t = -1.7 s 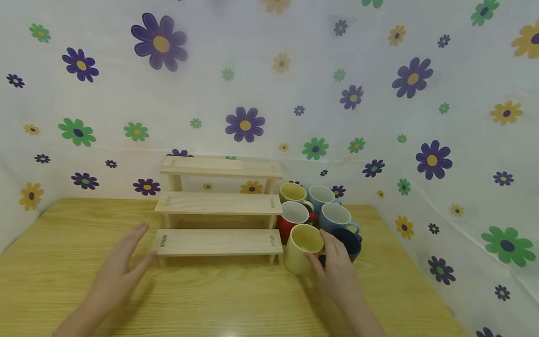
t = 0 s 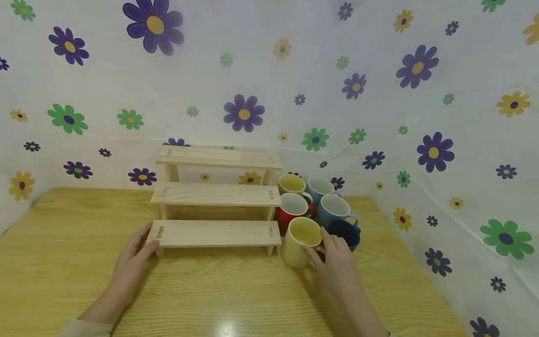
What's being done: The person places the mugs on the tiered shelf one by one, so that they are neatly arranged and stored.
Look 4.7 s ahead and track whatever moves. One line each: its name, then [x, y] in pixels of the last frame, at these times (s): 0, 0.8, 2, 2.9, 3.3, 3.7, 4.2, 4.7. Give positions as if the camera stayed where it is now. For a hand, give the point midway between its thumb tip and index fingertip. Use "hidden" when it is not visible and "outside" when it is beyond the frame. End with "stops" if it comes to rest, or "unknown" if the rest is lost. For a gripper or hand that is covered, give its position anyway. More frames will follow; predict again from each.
pale yellow mug: [301, 242] [298, 243] [299, 243] [299, 243] [300, 247] [300, 248] [290, 229] [251, 188]
right hand: [313, 236] [311, 236] [313, 235] [313, 236] [313, 238] [315, 236] [307, 217] [272, 171]

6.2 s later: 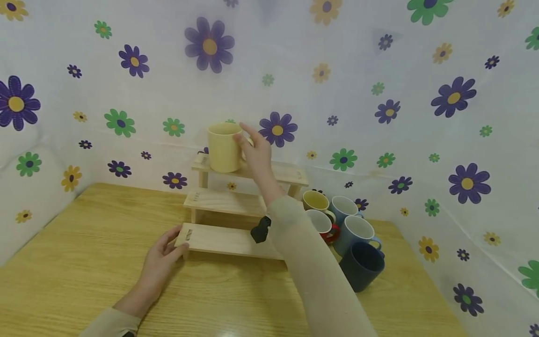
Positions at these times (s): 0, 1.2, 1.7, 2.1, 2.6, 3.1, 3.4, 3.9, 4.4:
right hand: [240, 129] [242, 135] [250, 148] [262, 167] [279, 195] [294, 212] [304, 224] [313, 233] [329, 243]

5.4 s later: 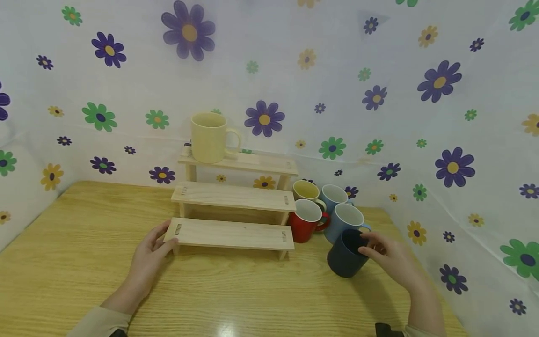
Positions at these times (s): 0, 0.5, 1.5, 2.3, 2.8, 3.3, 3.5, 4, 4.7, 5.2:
dark blue mug: [349, 253] [349, 253] [347, 254] [344, 255] [345, 254] [344, 255] [343, 255] [340, 252] [336, 250] [332, 236]
right hand: [358, 239] [364, 237] [366, 241] [359, 243] [360, 243] [361, 241] [360, 240] [353, 235] [347, 233] [344, 219]

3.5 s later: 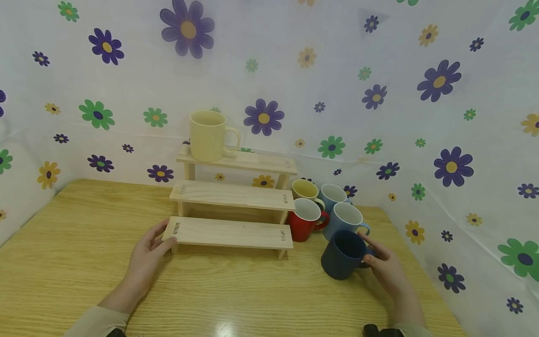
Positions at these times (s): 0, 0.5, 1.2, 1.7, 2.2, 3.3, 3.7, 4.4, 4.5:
dark blue mug: [343, 255] [340, 252] [335, 249] [331, 236] [311, 198] [269, 146] stops
right hand: [358, 239] [352, 234] [346, 232] [343, 218] [323, 178] [287, 130] [282, 129] [286, 131] [287, 132]

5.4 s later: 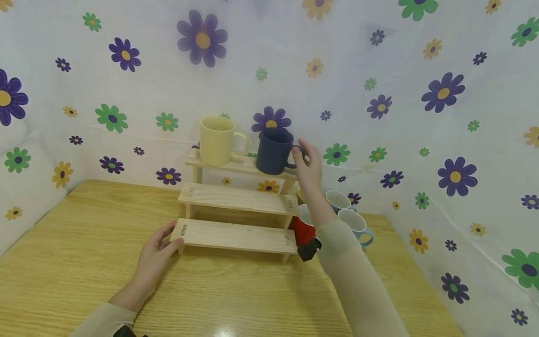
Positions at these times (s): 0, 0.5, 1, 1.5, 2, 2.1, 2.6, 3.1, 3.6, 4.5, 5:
red mug with white inside: [303, 225] [303, 225] [303, 225] [303, 225] [315, 226] [314, 226] [314, 226] [314, 227] [314, 227] [316, 228] [317, 231]
right hand: [298, 144] [307, 175] [317, 202] [318, 212] [316, 215] [315, 216] [317, 219] [320, 219] [321, 220] [325, 222] [326, 223]

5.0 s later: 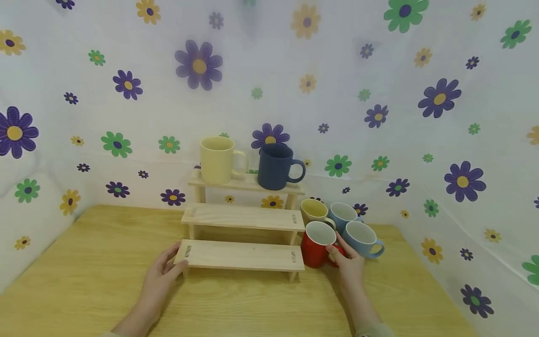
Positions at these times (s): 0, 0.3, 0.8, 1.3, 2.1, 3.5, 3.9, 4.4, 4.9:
red mug with white inside: [318, 244] [317, 244] [321, 241] [329, 232] [316, 221] [217, 199] [210, 197] stops
right hand: [332, 235] [332, 235] [335, 230] [346, 223] [338, 213] [235, 185] [228, 183] stops

